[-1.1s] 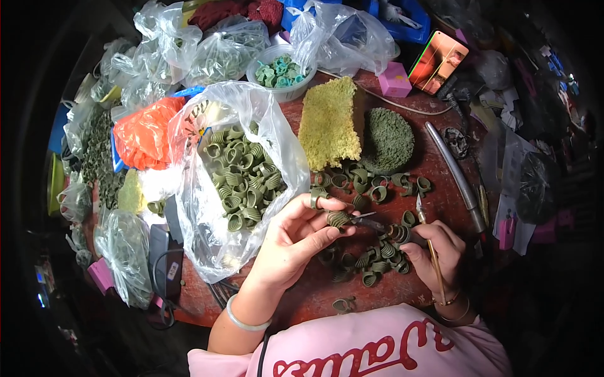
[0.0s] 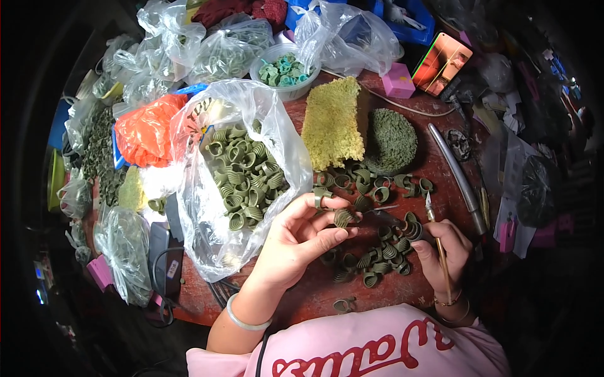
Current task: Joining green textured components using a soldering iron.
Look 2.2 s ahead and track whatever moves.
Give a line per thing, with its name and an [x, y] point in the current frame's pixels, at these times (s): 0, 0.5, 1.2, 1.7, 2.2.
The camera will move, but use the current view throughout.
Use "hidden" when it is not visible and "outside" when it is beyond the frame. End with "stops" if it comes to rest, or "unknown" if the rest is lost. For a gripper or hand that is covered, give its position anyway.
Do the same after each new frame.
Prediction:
soldering iron: [391, 221] [383, 224] [379, 226] [385, 222] [385, 223]

